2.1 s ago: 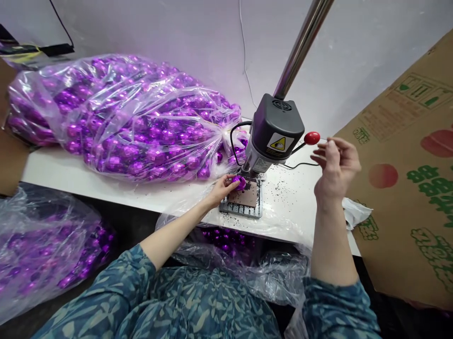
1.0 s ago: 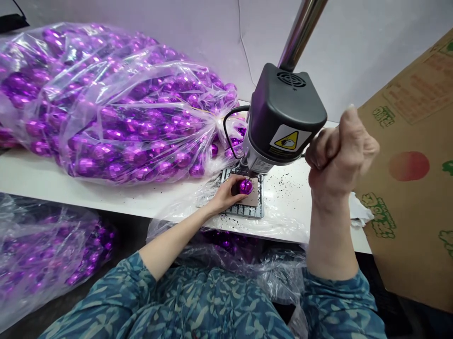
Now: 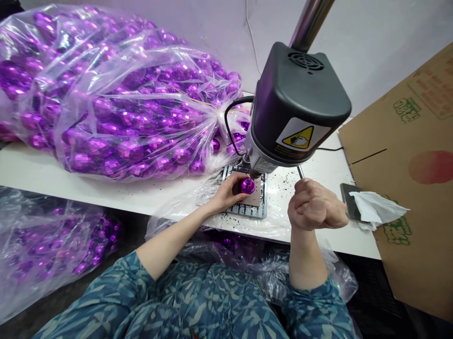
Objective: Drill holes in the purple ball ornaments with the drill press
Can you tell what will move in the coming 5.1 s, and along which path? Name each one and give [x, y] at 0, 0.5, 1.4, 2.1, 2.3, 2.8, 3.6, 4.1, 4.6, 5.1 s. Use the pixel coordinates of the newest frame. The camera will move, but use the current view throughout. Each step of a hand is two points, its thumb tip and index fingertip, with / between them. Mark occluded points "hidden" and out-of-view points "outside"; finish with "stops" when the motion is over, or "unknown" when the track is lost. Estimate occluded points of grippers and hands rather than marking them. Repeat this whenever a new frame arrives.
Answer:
drill press feed lever with red knob: [301, 173] [313, 163] [331, 134] [332, 136] [336, 134] [335, 133] [332, 137] [323, 144] stops
purple ball ornament: [248, 186] [249, 185] [232, 188] [229, 239] [228, 240] hidden hidden hidden hidden hidden
purple ball ornament: hidden hidden hidden hidden hidden hidden [224, 172] [239, 181] [243, 183] [247, 186]
left hand: [251, 195]/[249, 179] [252, 195]/[248, 179] [237, 197]/[229, 180] [227, 255]/[238, 245] [216, 248]/[235, 246] [222, 155]/[230, 152] [224, 168]/[226, 161] [241, 189]/[240, 171] [246, 193]/[244, 175] [251, 194]/[250, 177]
right hand: [311, 198]/[305, 213] [356, 143]/[329, 187] [367, 66]/[353, 115] [369, 70]/[357, 113] [364, 68]/[353, 115] [373, 68]/[352, 115] [375, 67]/[352, 117] [390, 41]/[353, 119] [384, 46]/[351, 116] [371, 63]/[353, 117]

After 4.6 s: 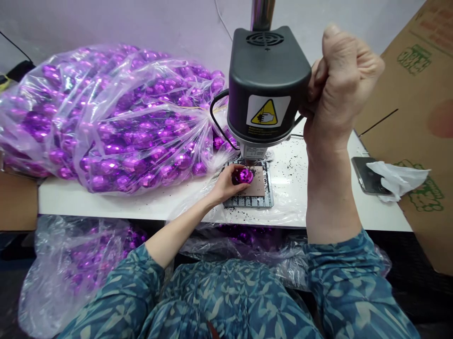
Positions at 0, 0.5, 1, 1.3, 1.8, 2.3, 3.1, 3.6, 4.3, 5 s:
drill press feed lever with red knob: [300, 118] [300, 117] [294, 132] [290, 142] [289, 148] [293, 134] [296, 126] [297, 127] [296, 129] [297, 130]
purple ball ornament: hidden hidden hidden hidden hidden hidden hidden hidden [235, 172] [249, 177]
left hand: [249, 185]/[244, 168] [253, 185]/[250, 169] [253, 187]/[247, 170] [253, 187]/[247, 170] [253, 186]/[246, 171] [253, 185]/[246, 170] [225, 142]/[229, 139] unknown
right hand: outside/[321, 80] [327, 20]/[323, 80] unknown

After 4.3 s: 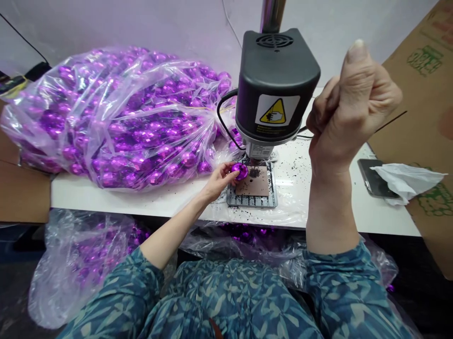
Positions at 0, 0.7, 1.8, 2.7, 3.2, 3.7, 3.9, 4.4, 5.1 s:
drill press feed lever with red knob: [304, 129] [305, 130] [297, 144] [303, 133] [302, 131] [303, 131] [303, 132] stops
purple ball ornament: [239, 171] [253, 177] [253, 177] [250, 199] hidden hidden hidden hidden hidden
purple ball ornament: hidden hidden hidden hidden hidden hidden [219, 139] [226, 153] [247, 176]
left hand: [241, 171]/[237, 164] [255, 184]/[251, 169] [256, 184]/[252, 171] [259, 207]/[252, 195] [219, 154]/[227, 151] [218, 152]/[222, 150] [217, 152]/[221, 151] [221, 147]/[226, 143] [249, 184]/[247, 169]
right hand: [372, 33]/[335, 109] [363, 46]/[331, 109] [324, 154]/[314, 178] [353, 63]/[328, 128] [358, 67]/[329, 131] [359, 71]/[328, 130] [359, 71]/[325, 132] [358, 76]/[327, 133] [358, 80]/[327, 135]

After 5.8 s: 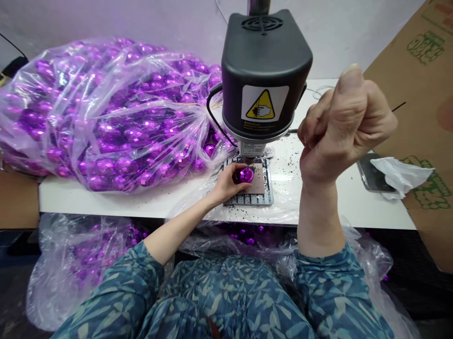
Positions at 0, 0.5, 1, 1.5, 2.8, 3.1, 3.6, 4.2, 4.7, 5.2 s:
drill press feed lever with red knob: [294, 131] [293, 133] [290, 140] [289, 143] [294, 127] [294, 129] [294, 130] [295, 131] [294, 132] [291, 137]
purple ball ornament: hidden hidden hidden hidden [213, 144] [223, 158] [232, 167] [240, 168] [247, 174] [248, 175]
left hand: [251, 184]/[245, 168] [253, 184]/[246, 167] [253, 183]/[246, 168] [253, 183]/[246, 168] [216, 152]/[218, 140] [222, 156]/[223, 147] [231, 166]/[228, 158] [243, 170]/[234, 163] [250, 184]/[244, 167] [251, 185]/[245, 168]
right hand: [358, 67]/[324, 134] [347, 88]/[322, 148] [327, 145]/[314, 175] [303, 163]/[306, 184] [351, 60]/[322, 126] [352, 62]/[321, 128] [350, 65]/[324, 132] [351, 66]/[329, 131] [352, 71]/[327, 135] [332, 122]/[319, 164]

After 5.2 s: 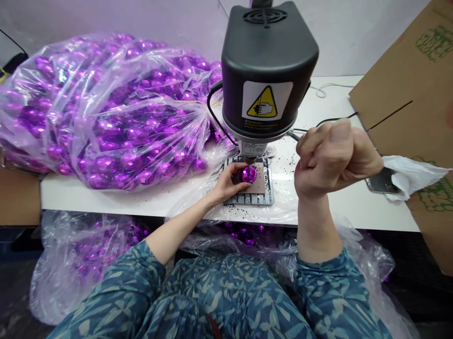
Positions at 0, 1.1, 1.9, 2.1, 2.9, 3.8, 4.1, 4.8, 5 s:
drill press feed lever with red knob: [294, 136] [293, 139] [295, 125] [296, 125] [296, 130] [293, 137] [293, 142] [296, 130] [298, 126]
purple ball ornament: hidden hidden hidden hidden [238, 169] [249, 174] [249, 174] [247, 174] [245, 199]
left hand: [251, 184]/[246, 167] [253, 184]/[246, 167] [215, 149]/[222, 144] [222, 133]/[225, 127] [239, 166]/[237, 162] [252, 180]/[247, 168] [252, 180]/[247, 167] [251, 181]/[244, 169] [255, 207]/[247, 192]
right hand: [339, 121]/[322, 164] [319, 142]/[316, 176] [363, 56]/[329, 130] [354, 59]/[333, 129] [356, 71]/[331, 137] [321, 143]/[320, 174] [312, 157]/[315, 183] [347, 70]/[326, 133] [355, 41]/[331, 111]

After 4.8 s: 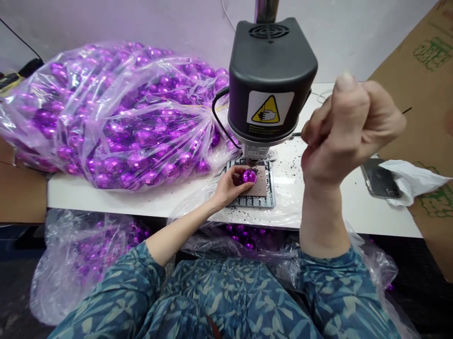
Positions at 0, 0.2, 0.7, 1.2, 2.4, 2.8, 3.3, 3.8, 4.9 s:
drill press feed lever with red knob: [297, 135] [299, 131] [297, 129] [298, 129] [297, 133] [296, 135] [294, 144] [295, 137] [299, 127]
purple ball ornament: [248, 177] [247, 201] hidden hidden hidden hidden hidden hidden hidden
purple ball ornament: hidden hidden hidden [220, 136] [249, 175] [251, 177] [251, 177] [250, 177] [235, 180]
left hand: [253, 183]/[246, 171] [256, 209]/[249, 195] [225, 165]/[232, 163] [224, 137]/[224, 131] [252, 183]/[248, 167] [252, 185]/[249, 169] [252, 186]/[249, 169] [252, 185]/[249, 169] [239, 191]/[229, 187]
right hand: [343, 83]/[325, 138] [350, 58]/[330, 118] [353, 66]/[330, 129] [353, 70]/[329, 132] [350, 82]/[328, 134] [347, 89]/[330, 147] [322, 155]/[326, 180] [332, 108]/[328, 156] [352, 39]/[326, 107]

